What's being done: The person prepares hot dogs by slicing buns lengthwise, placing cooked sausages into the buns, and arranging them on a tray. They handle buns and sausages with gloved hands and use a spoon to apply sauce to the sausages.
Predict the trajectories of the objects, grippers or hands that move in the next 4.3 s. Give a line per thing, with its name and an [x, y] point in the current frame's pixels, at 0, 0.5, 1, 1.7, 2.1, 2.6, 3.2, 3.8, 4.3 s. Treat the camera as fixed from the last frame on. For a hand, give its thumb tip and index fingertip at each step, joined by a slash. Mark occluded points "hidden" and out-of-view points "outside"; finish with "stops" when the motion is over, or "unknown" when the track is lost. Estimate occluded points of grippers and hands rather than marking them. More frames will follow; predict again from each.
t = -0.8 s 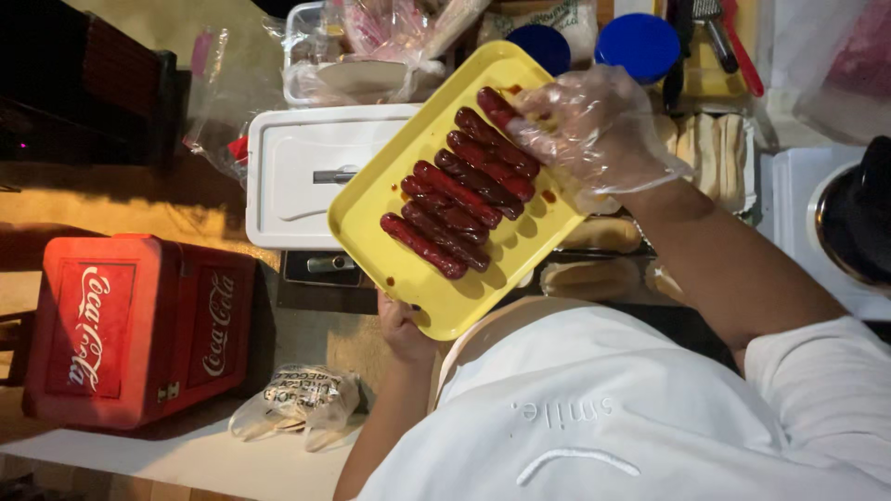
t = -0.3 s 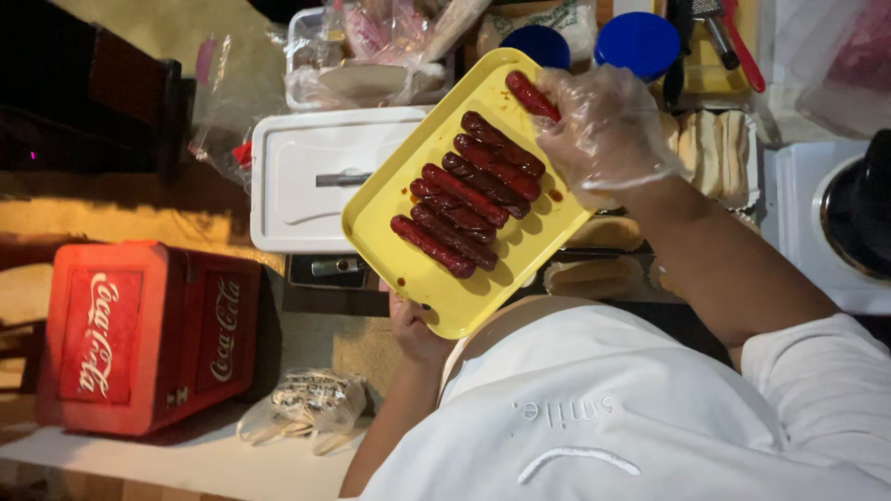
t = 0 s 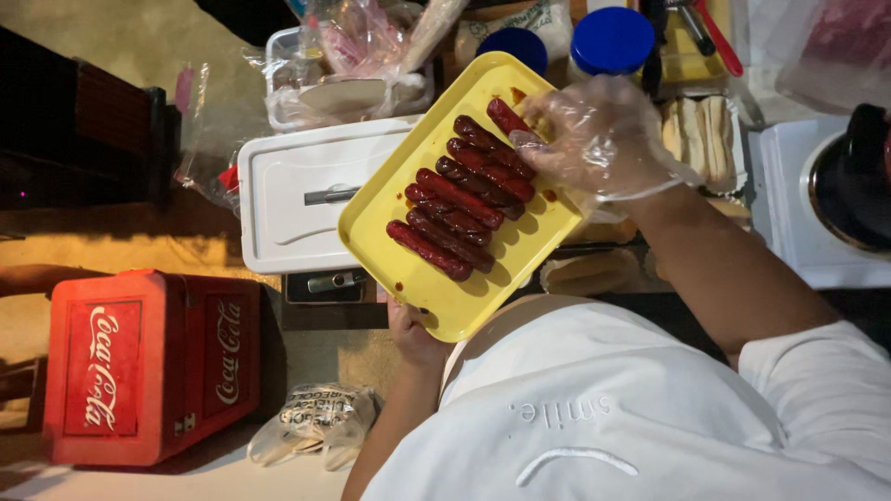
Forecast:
yellow plastic tray: [466, 196] [480, 190] [431, 204] [422, 215] [425, 214] [421, 218] [458, 201] [497, 199] [518, 209]
red glazed sausage: [512, 125] [550, 89] [667, 133] [655, 157] [648, 152] [622, 159] stops
dark red glazed sausage: [494, 146] [504, 141] [440, 151] [433, 164] [432, 164] [425, 168] [475, 144] [539, 141] [568, 155]
left hand: [425, 302]/[411, 257] [423, 299]/[414, 254] [392, 328]/[375, 280] [382, 338]/[366, 290] [387, 341]/[370, 290] [381, 346]/[376, 312] [396, 310]/[387, 261] [406, 276]/[407, 229] [416, 274]/[421, 219]
right hand: [526, 135]/[530, 104] [551, 109]/[552, 98] [669, 134]/[674, 138] [645, 168]/[658, 164] [648, 191]/[642, 164] [669, 163]/[677, 142] [729, 125]/[757, 95] [703, 264]/[713, 267] [676, 290]/[691, 281]

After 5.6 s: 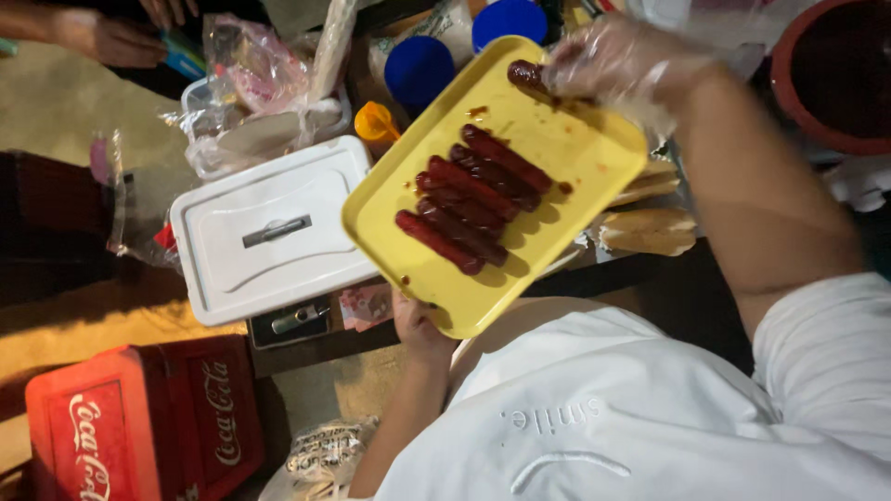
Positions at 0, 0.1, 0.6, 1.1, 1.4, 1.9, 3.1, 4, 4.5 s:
yellow plastic tray: [493, 186] [479, 187] [391, 210] [387, 214] [394, 215] [398, 208] [400, 216] [411, 214] [422, 210]
dark red glazed sausage: [537, 81] [560, 50] [609, 93] [600, 100] [600, 107] [599, 118] stops
left hand: [433, 298]/[414, 256] [422, 306]/[400, 258] [362, 338]/[349, 300] [362, 337]/[342, 294] [366, 332]/[355, 296] [372, 330]/[356, 287] [371, 340]/[358, 298] [381, 340]/[365, 296] [378, 333]/[371, 299]
right hand: [571, 86]/[561, 66] [609, 46]/[596, 39] [615, 97]/[623, 97] [603, 127]/[606, 117] [602, 103]/[612, 94] outside [643, 123]/[653, 105] [644, 127]/[644, 114] [635, 127]/[636, 114]

